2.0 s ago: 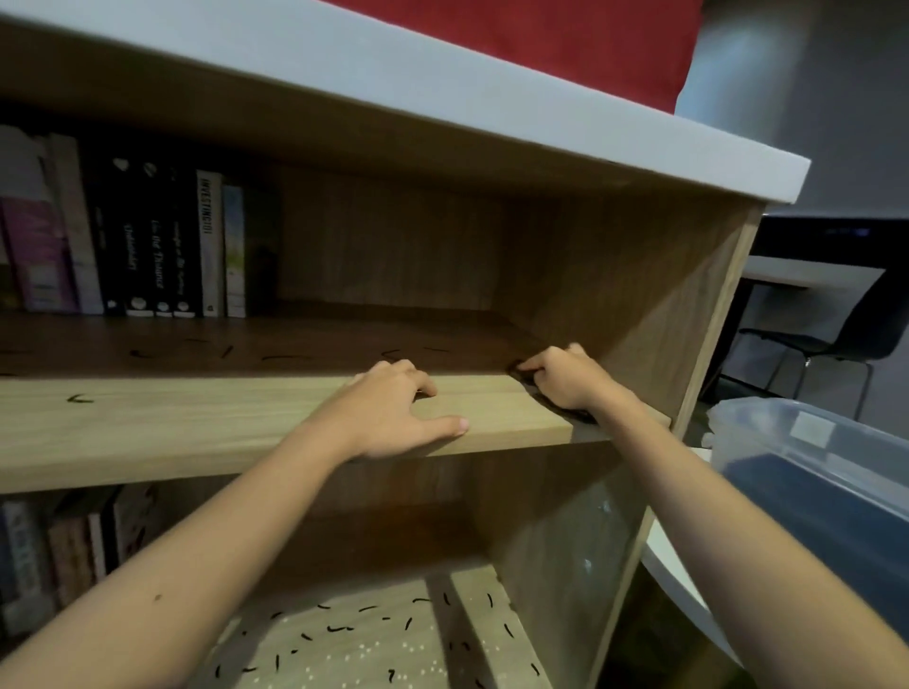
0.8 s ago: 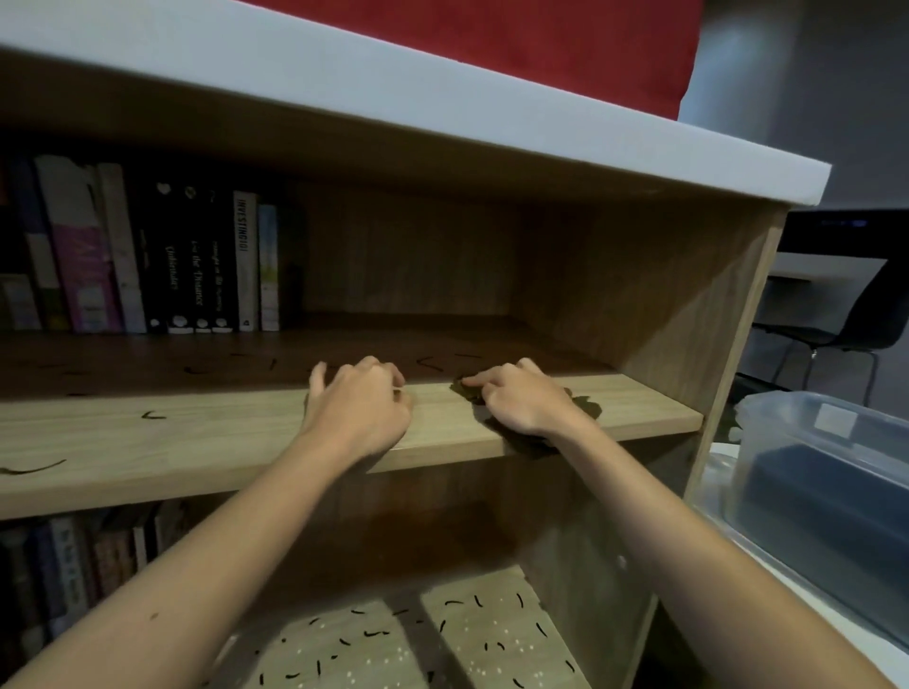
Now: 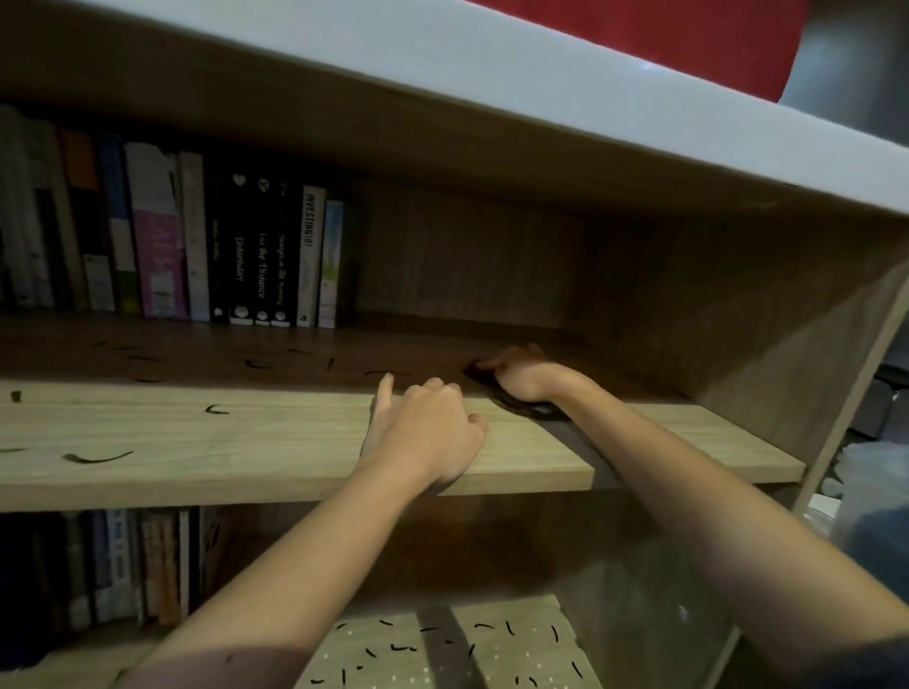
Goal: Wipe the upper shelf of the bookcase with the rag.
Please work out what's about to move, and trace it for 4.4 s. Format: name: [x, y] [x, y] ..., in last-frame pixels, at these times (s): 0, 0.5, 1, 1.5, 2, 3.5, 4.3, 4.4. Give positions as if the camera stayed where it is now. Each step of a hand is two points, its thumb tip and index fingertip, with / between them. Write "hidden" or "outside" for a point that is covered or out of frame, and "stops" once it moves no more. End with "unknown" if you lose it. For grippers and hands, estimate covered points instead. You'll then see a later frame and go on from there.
olive-brown rag: [514, 393] [494, 386] [556, 415] [548, 381] [528, 391] [487, 448] [437, 391] [412, 385]
left hand: [478, 402]/[462, 392] [476, 404]/[461, 396] [497, 397]/[477, 392] [500, 392]/[479, 383] [501, 393]/[479, 380] [340, 399]/[363, 409] [358, 412]/[360, 391] [356, 410]/[361, 392]
right hand: [486, 364]/[469, 368] [468, 360]/[463, 370] [542, 385]/[515, 380] [524, 364]/[500, 359] [505, 367]/[479, 367] [442, 420]/[394, 411] [403, 365]/[403, 376] [383, 366]/[366, 369]

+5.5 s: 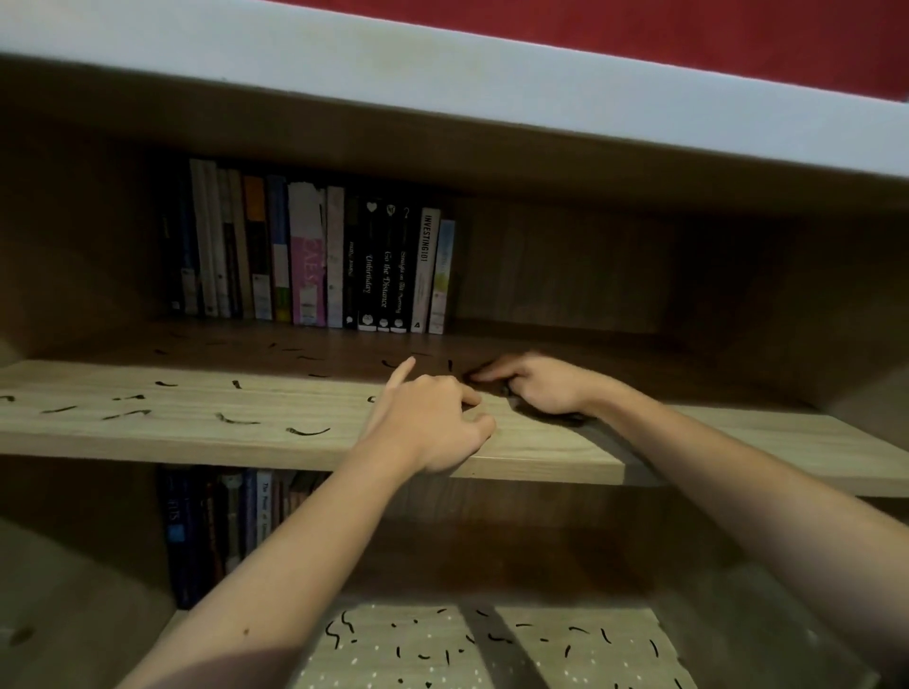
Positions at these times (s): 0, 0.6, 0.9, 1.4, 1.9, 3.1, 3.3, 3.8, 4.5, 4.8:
olive-brown rag: [531, 402] [514, 422] [551, 463] [516, 445] [419, 410] [391, 420] [384, 460] [425, 444] [419, 452] [390, 453]
left hand: [492, 403]/[486, 388] [432, 480]/[440, 449] [424, 479]/[435, 436] [296, 435]/[318, 397] [341, 434]/[332, 396] [242, 484]/[256, 431] [215, 491]/[234, 437] [200, 497]/[230, 441] [196, 490]/[230, 441] [215, 435]/[245, 408]
right hand: [512, 379]/[473, 377] [499, 397]/[450, 398] [546, 427]/[480, 429] [486, 400]/[445, 390] [403, 379]/[368, 385] [366, 387]/[331, 390] [345, 419]/[295, 422] [395, 390]/[362, 397] [386, 400]/[347, 407] [374, 366]/[337, 357]

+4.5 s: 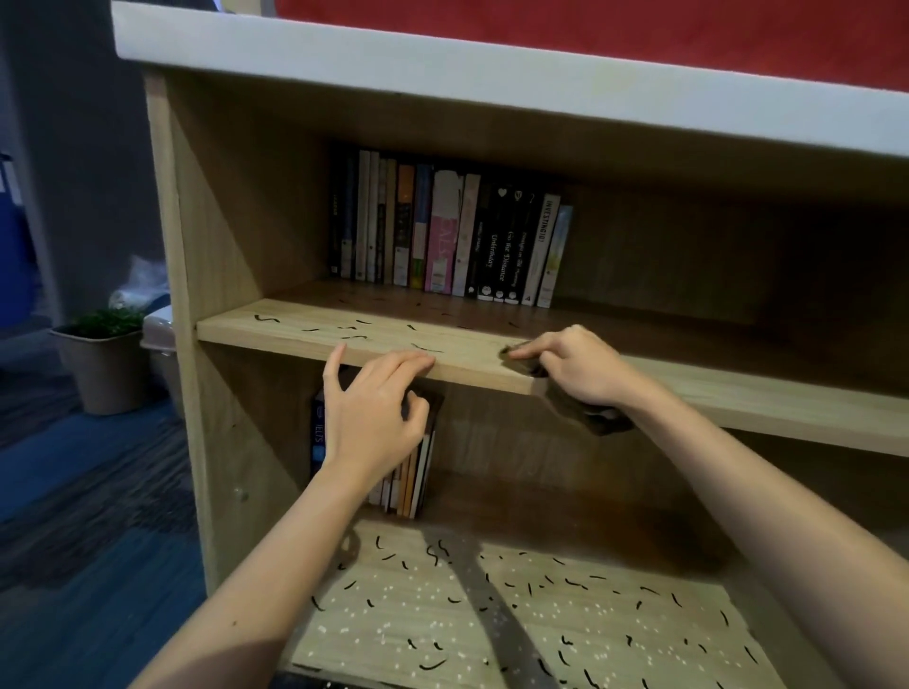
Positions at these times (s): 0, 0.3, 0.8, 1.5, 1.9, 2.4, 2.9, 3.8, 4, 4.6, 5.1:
olive-brown rag: [562, 386] [544, 382] [529, 374] [394, 360] [409, 347] [467, 360] [494, 359] [518, 322] [508, 328] [509, 316] [540, 328]
left hand: [417, 389]/[430, 361] [439, 349]/[445, 337] [526, 375]/[521, 347] [390, 361]/[418, 340] [406, 350]/[429, 346] [462, 358]/[486, 371] [497, 354]/[514, 367] [521, 317]/[516, 318] [509, 327]/[513, 326] [515, 314]/[523, 316] [531, 331]/[545, 332]
right hand: [540, 343]/[504, 348] [540, 314]/[505, 307] [599, 352]/[567, 358] [516, 347]/[496, 339] [516, 347]/[497, 339] [518, 347]/[497, 338] [582, 335]/[569, 323] [586, 337]/[593, 336] [587, 340]/[591, 338] [588, 337]/[579, 344] [593, 338]/[587, 339]

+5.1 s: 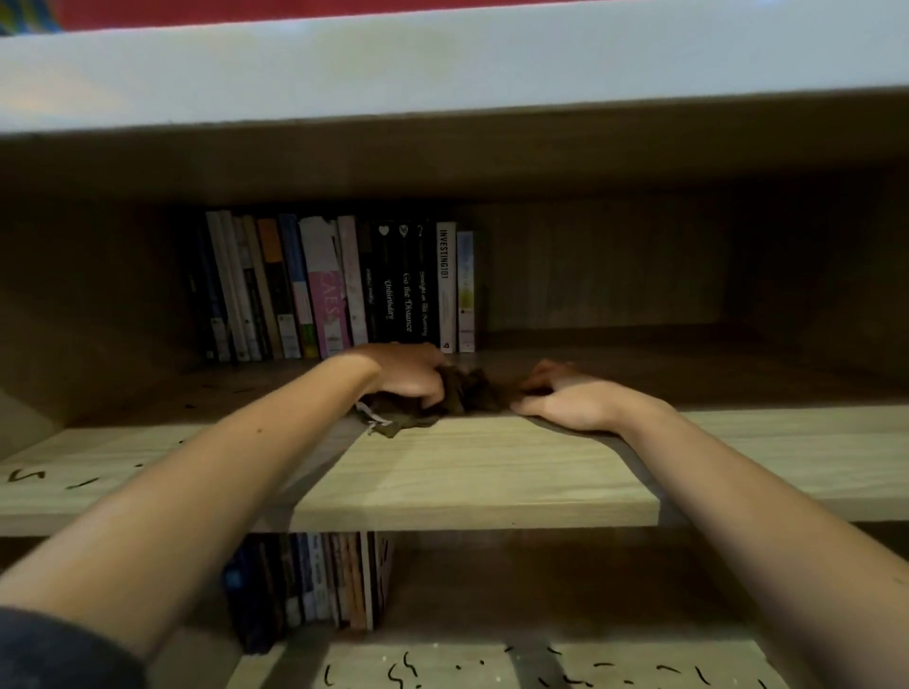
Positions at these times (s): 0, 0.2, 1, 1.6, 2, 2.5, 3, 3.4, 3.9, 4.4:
olive-brown rag: [440, 396] [456, 383] [405, 398] [470, 426] [387, 472] [484, 408] [399, 442] [400, 457] [385, 408] [330, 431]
left hand: [430, 402]/[447, 401] [458, 379]/[469, 385] [403, 391]/[437, 398] [425, 399]/[449, 351] [322, 400]/[355, 385] [213, 432]/[251, 412] [179, 480]/[211, 424] [201, 468]/[219, 415] [260, 441]/[245, 424] [266, 452]/[245, 426]
right hand: [508, 397]/[506, 396] [505, 398]/[511, 385] [505, 400]/[513, 386] [545, 361]/[523, 357] [359, 490]/[372, 479] [424, 399]/[457, 403] [372, 444]/[400, 415] [372, 444]/[360, 443] [387, 402]/[352, 401] [342, 419]/[299, 421]

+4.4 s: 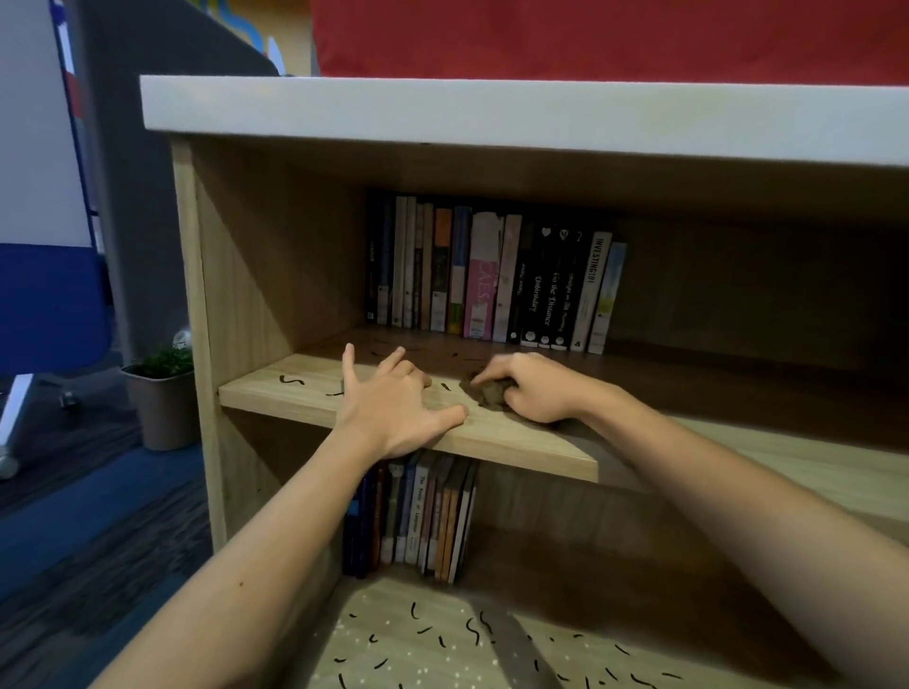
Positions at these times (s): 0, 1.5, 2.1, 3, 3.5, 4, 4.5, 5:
olive-brown rag: [500, 395] [455, 382] [430, 386] [439, 393] [389, 411] [408, 408] [393, 392] [327, 394]
left hand: [465, 399]/[433, 377] [382, 413]/[340, 343] [360, 415]/[307, 333] [334, 396]/[308, 332] [335, 395]/[308, 331] [303, 397]/[293, 337] [312, 395]/[280, 330] [242, 357]/[189, 294]
right hand: [514, 387]/[473, 382] [466, 378]/[432, 372] [446, 374]/[399, 380] [458, 379]/[408, 385] [408, 399]/[357, 395] [427, 399]/[374, 398] [371, 367]/[374, 382] [306, 389]/[292, 386]

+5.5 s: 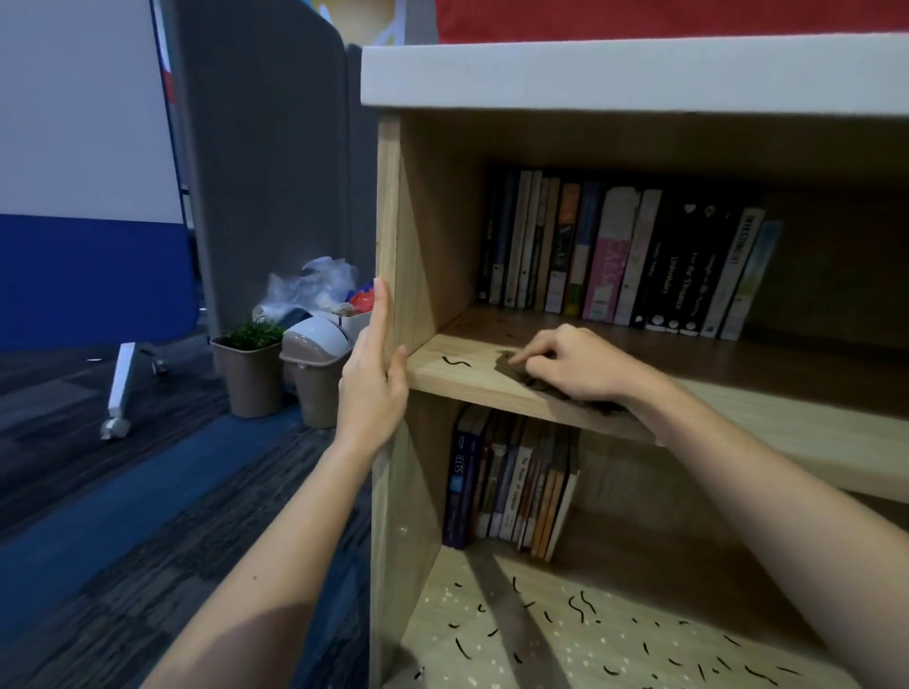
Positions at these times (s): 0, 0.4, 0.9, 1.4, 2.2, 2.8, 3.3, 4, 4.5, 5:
olive-brown rag: [537, 378] [490, 375] [497, 360] [457, 364] [437, 395] [451, 353] [534, 380] [533, 337] [478, 325] [495, 332]
left hand: [404, 345]/[370, 276] [402, 349]/[373, 281] [404, 350]/[371, 280] [397, 348]/[381, 283] [399, 350]/[379, 282] [399, 354]/[377, 275] [466, 358]/[478, 338] [481, 341]/[481, 346] [493, 348]/[483, 343] [489, 347]/[483, 349]
right hand: [522, 354]/[501, 358] [489, 355]/[462, 365] [482, 344]/[458, 350] [448, 348]/[439, 351] [446, 374]/[426, 367] [454, 344]/[442, 331] [539, 371]/[511, 366] [526, 330]/[510, 330] [475, 321]/[457, 321] [487, 320]/[462, 322]

